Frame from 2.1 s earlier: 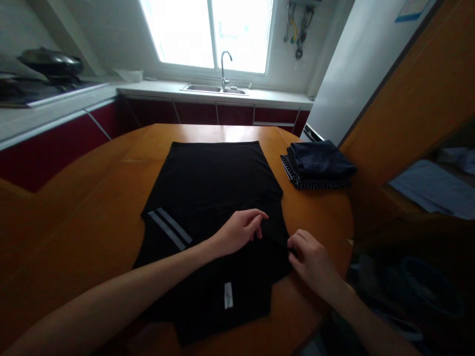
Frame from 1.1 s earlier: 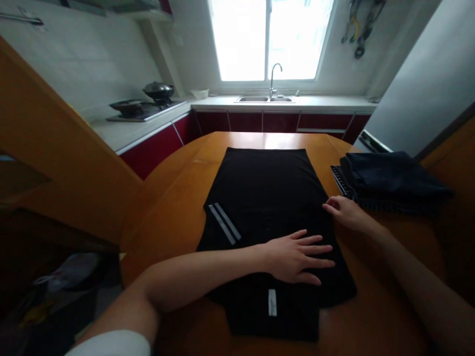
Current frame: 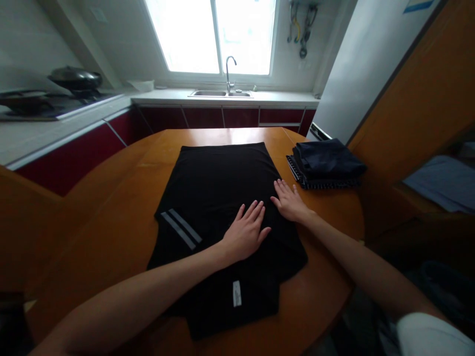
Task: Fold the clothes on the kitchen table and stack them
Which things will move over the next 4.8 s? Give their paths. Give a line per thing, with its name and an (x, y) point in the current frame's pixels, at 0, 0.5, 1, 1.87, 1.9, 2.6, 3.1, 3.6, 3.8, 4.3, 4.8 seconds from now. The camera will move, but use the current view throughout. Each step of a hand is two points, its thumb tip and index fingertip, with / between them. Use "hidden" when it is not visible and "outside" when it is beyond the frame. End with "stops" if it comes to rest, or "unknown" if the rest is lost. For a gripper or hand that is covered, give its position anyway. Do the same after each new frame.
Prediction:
left hand: (270, 229)/(268, 209) (281, 293)/(305, 269) (284, 292)/(306, 281) (189, 197)/(194, 195) (189, 197)/(194, 196) (195, 199)/(198, 198) (194, 200)/(199, 197) (193, 200)/(199, 198) (193, 199)/(199, 198) (192, 200)/(199, 199) (189, 200)/(197, 197)
right hand: (273, 197)/(274, 182) (264, 204)/(261, 188) (263, 202)/(260, 192) (262, 217)/(263, 219) (263, 212)/(264, 215) (258, 208)/(259, 189) (252, 224)/(248, 203) (262, 214)/(254, 214) (261, 216)/(250, 215) (261, 214)/(256, 209) (258, 213)/(253, 195)

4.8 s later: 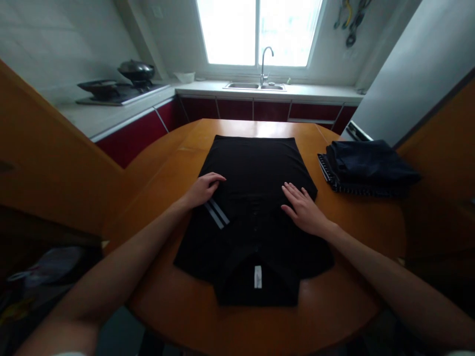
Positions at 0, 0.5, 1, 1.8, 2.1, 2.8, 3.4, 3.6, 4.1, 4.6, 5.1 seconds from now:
left hand: (220, 182)/(227, 181) (216, 181)/(222, 178) (217, 181)/(223, 179) (218, 182)/(224, 180) (217, 182)/(221, 181) (213, 190)/(210, 190) (222, 184)/(227, 177) (231, 191)/(234, 180) stops
right hand: (283, 206)/(280, 187) (314, 197)/(312, 194) (315, 237)/(315, 235) (285, 209)/(278, 196) (272, 226)/(264, 205) (306, 188)/(305, 179) (329, 177)/(324, 167) (298, 192)/(303, 178) (277, 205)/(283, 189) (280, 205)/(280, 190) (276, 211)/(273, 196)

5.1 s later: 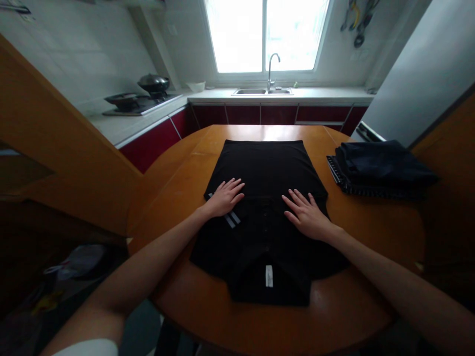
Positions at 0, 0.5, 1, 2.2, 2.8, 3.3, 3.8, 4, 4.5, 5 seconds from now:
left hand: (243, 194)/(245, 185) (248, 199)/(243, 187) (237, 191)/(229, 181) (237, 191)/(231, 181) (235, 190)/(230, 180) (235, 190)/(229, 180) (235, 189)/(230, 179) (236, 196)/(234, 183) (222, 245)/(229, 222) (212, 257)/(222, 233)
right hand: (286, 212)/(282, 197) (287, 213)/(283, 198) (291, 206)/(288, 191) (287, 207)/(288, 190) (293, 198)/(297, 185) (312, 182)/(311, 174) (297, 212)/(291, 200) (303, 236)/(295, 215) (316, 259)/(307, 233) (329, 273)/(326, 240)

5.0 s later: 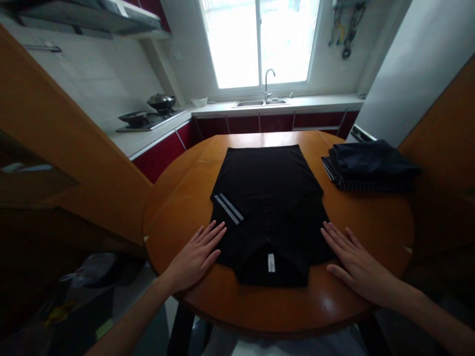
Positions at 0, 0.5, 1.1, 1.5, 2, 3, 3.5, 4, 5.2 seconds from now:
left hand: (219, 250)/(227, 228) (230, 281)/(255, 252) (242, 270)/(256, 257) (244, 246)/(249, 243) (246, 233)/(249, 227) (264, 262)/(271, 231) (264, 266)/(275, 235) (256, 265)/(263, 234) (256, 257)/(262, 234)
right hand: (327, 261)/(321, 230) (311, 277)/(288, 257) (303, 272)/(292, 265) (298, 249)/(291, 245) (294, 232)/(288, 227) (282, 259)/(278, 231) (272, 268)/(272, 233) (290, 261)/(289, 232) (287, 252)/(281, 232)

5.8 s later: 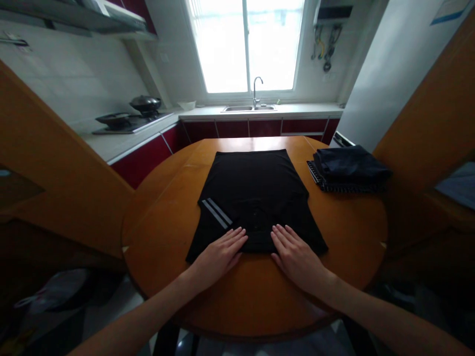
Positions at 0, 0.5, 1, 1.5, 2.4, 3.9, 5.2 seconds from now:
black polo shirt: (254, 204) (255, 204) (255, 218) (254, 208) (256, 208) (255, 189) (254, 188)
left hand: (239, 250)/(251, 238) (237, 248)/(249, 242) (240, 277)/(253, 265) (238, 242)/(241, 238) (215, 234)/(213, 240) (221, 179)/(219, 181) (239, 194)/(237, 181)
right hand: (273, 252)/(269, 233) (285, 246)/(270, 236) (293, 270)/(278, 267) (283, 233)/(277, 235) (294, 227)/(296, 231) (284, 175)/(285, 179) (276, 186)/(282, 178)

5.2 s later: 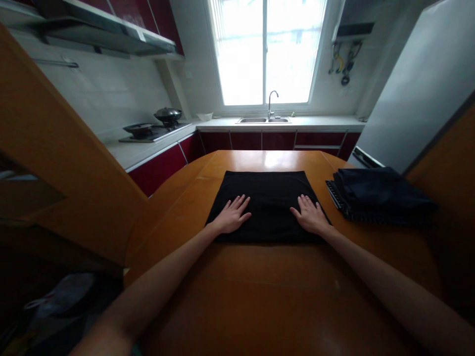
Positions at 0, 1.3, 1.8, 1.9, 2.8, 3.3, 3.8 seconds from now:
black polo shirt: (267, 208) (268, 208) (269, 207) (270, 208) (268, 208) (269, 208) (269, 242)
left hand: (250, 214)/(249, 199) (230, 197)/(233, 192) (224, 199)/(223, 201) (228, 201)/(226, 201) (255, 234)/(261, 216) (212, 241)/(224, 229) (184, 282)/(205, 271)
right hand: (292, 208)/(298, 198) (307, 197)/(304, 192) (296, 207)/(302, 197) (296, 208)/(301, 198) (300, 231)/(299, 213) (331, 244)/(319, 235) (358, 298)/(351, 303)

